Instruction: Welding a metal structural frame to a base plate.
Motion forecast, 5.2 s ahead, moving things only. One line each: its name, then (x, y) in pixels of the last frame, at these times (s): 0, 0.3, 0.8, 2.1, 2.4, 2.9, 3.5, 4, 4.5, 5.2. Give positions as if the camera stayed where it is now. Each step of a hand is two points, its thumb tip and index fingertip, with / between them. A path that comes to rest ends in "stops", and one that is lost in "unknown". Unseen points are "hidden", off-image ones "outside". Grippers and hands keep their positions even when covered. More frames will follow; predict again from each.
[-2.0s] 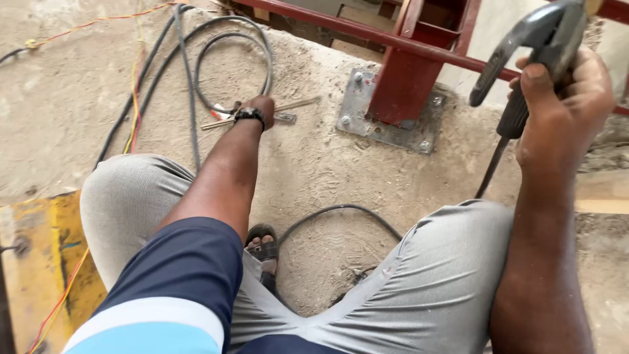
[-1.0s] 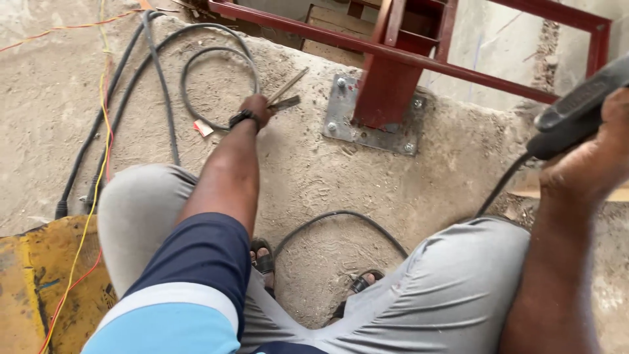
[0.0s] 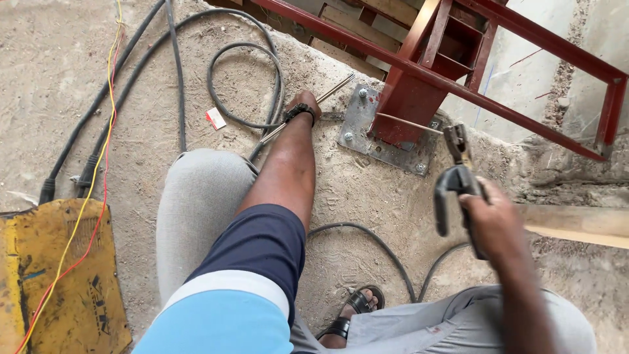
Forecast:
black electrode holder with rod: (464, 187) (436, 176) (421, 167) (410, 167) (408, 166) (400, 163) (395, 164) stops
ground cable with flat metal end: (330, 117) (328, 114) (332, 109) (331, 100) (332, 98) (331, 99) (329, 102) stops
left hand: (312, 110)/(312, 108) (314, 110)/(311, 105) (324, 110)/(319, 108) stops
right hand: (468, 197)/(468, 185) (439, 188)/(433, 182) (385, 183)/(422, 173) (381, 182)/(412, 168) (378, 181)/(411, 166) (370, 182)/(406, 164) (366, 187)/(405, 163) (365, 191)/(406, 164) stops

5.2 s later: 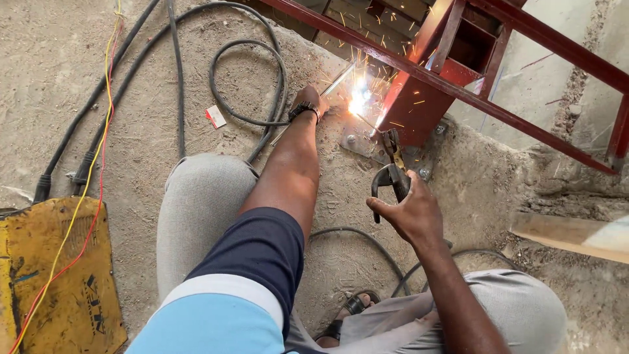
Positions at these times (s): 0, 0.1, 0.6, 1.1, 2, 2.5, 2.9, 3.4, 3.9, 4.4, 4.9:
black electrode holder with rod: (397, 179) (405, 176) (414, 172) (400, 184) (370, 197) (354, 166) (358, 160) (358, 161) (366, 154) stops
bundle of welding rods: (313, 103) (314, 101) (316, 99) (315, 97) (296, 97) (283, 26) (320, 44) (330, 53) stops
left hand: (326, 106)/(316, 98) (328, 106)/(316, 96) (326, 103)/(319, 98) (316, 92)/(318, 94) (302, 94)/(307, 105) outside outside (353, 14)/(346, 26) (340, 20)/(340, 23) stops
right hand: (368, 205)/(411, 174) (372, 197)/(416, 171) (378, 191)/(416, 172) (383, 197)/(395, 197) (366, 220)/(371, 204) (343, 185)/(353, 166) (346, 178)/(355, 161) (345, 179)/(348, 166) (354, 172)/(359, 152) stops

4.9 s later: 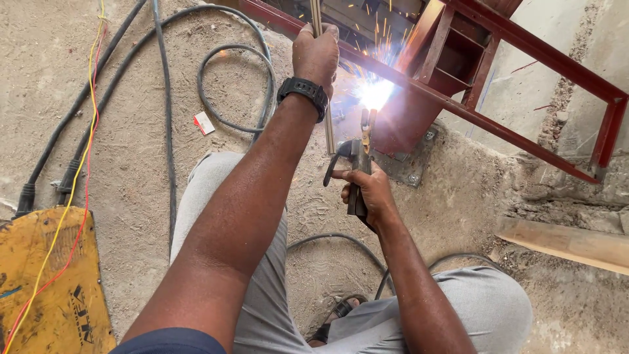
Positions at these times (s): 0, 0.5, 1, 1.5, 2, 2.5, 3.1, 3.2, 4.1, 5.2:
bundle of welding rods: (320, 59) (329, 45) (325, 58) (324, 55) (318, 46) (320, 49) stops
left hand: (334, 26)/(333, 30) (341, 29)/(338, 40) (338, 40)/(336, 43) (339, 38)/(338, 44) (333, 30)/(332, 32) stops
right hand: (348, 176)/(350, 161) (354, 168)/(353, 154) (350, 171)/(349, 161) (355, 169)/(351, 168) (343, 166)/(346, 158) (344, 169)/(347, 153) (343, 171)/(346, 157) (340, 171)/(344, 156) (345, 164)/(346, 153) (346, 161)/(347, 154)

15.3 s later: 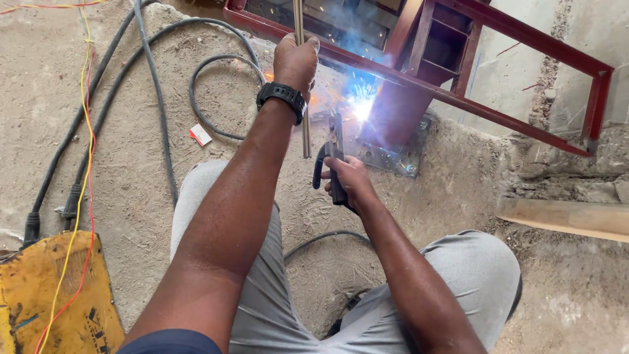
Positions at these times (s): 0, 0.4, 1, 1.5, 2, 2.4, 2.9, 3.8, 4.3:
right hand: (327, 160)/(331, 161) (334, 154)/(336, 154) (333, 157)/(335, 157) (333, 155)/(334, 156) stops

